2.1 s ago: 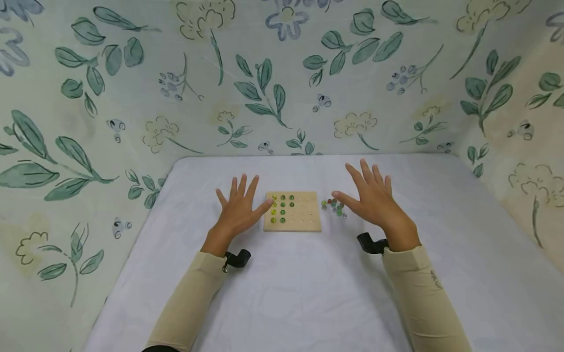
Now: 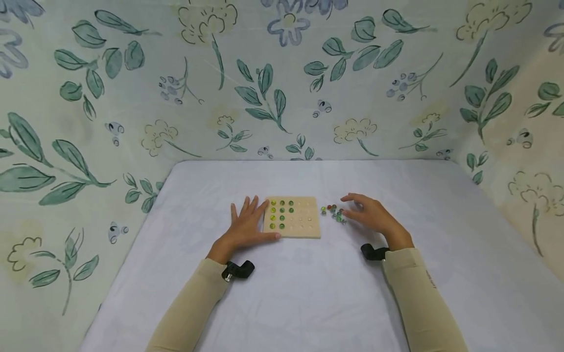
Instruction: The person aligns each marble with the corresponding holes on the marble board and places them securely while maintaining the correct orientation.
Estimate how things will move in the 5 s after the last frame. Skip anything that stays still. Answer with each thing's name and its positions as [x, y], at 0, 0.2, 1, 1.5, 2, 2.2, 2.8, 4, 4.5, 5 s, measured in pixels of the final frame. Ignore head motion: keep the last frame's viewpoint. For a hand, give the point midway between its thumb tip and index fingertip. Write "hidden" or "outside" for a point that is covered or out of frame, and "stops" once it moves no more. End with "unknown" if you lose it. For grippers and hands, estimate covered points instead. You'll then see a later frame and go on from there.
dark red marble: [341, 210] [341, 210] [341, 210] [341, 210] [342, 211] [342, 211] [342, 211] [328, 206] [318, 206] [306, 205]
right hand: [347, 207] [348, 207] [347, 211] [348, 212] [348, 213] [348, 213] [349, 212] [336, 209] [325, 207] [312, 206]

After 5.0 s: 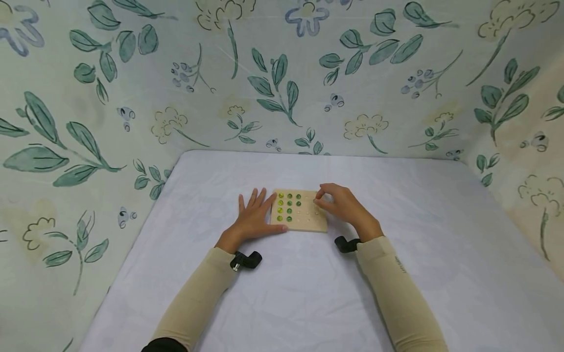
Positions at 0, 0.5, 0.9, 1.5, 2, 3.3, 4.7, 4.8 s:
dark red marble: [316, 199] [304, 202] [297, 205] [298, 208] stops
right hand: [321, 201] [309, 204] [302, 207] [303, 209] [303, 210] [303, 210] [341, 201] [343, 201]

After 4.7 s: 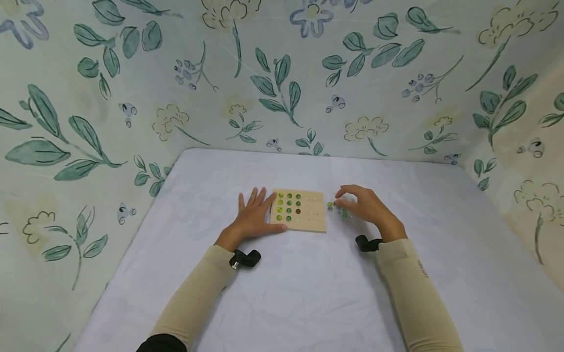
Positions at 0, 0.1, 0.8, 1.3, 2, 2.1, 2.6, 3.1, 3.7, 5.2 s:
dark red marble: hidden hidden [340, 202] [340, 202] [340, 202] [340, 202] [340, 202] [340, 201] [339, 199] [310, 209]
right hand: [341, 202] [343, 202] [347, 201] [347, 201] [346, 203] [346, 204] [347, 203] [347, 202] [345, 201] [316, 211]

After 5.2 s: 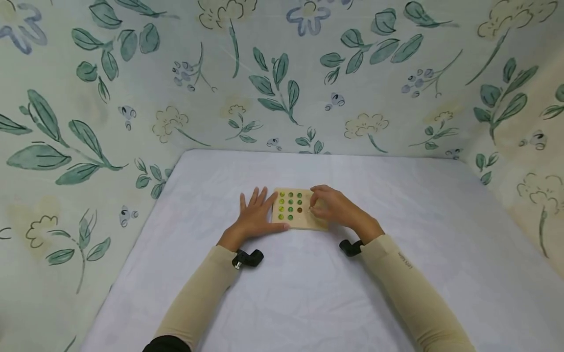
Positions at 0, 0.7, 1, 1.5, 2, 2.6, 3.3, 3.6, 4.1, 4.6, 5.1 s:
dark red marble: [311, 207] [301, 216] stops
right hand: [317, 209] [307, 217] [305, 218] [304, 216] [304, 218] [304, 218] [310, 210] [321, 201] [334, 198] [342, 200] [351, 203]

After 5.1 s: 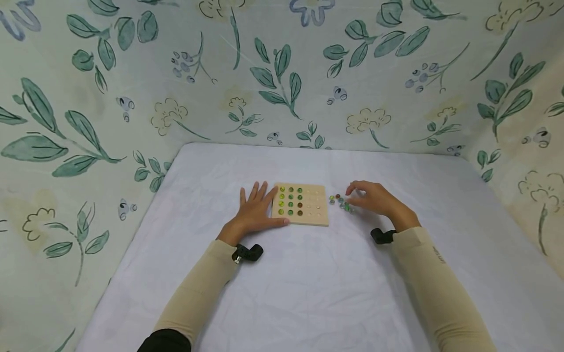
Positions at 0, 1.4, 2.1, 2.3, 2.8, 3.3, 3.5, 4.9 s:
green marble: [346, 203] [346, 203] [347, 205] [346, 204] [344, 196] [329, 189] [323, 187] [309, 189]
right hand: [352, 199] [352, 206] [352, 206] [352, 205] [349, 200] [335, 192] [329, 189] [314, 189]

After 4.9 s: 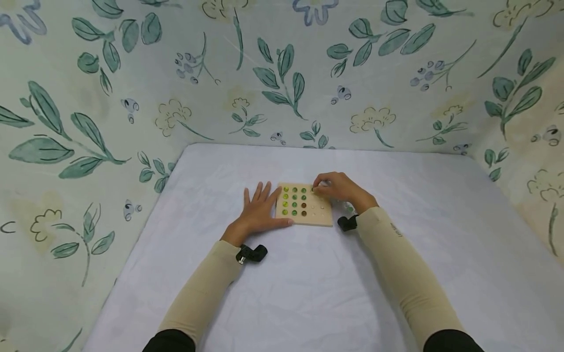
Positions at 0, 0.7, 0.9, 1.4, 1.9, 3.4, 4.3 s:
right hand: [318, 189] [318, 190] [319, 190] [321, 189] [335, 189] [357, 203] [359, 209]

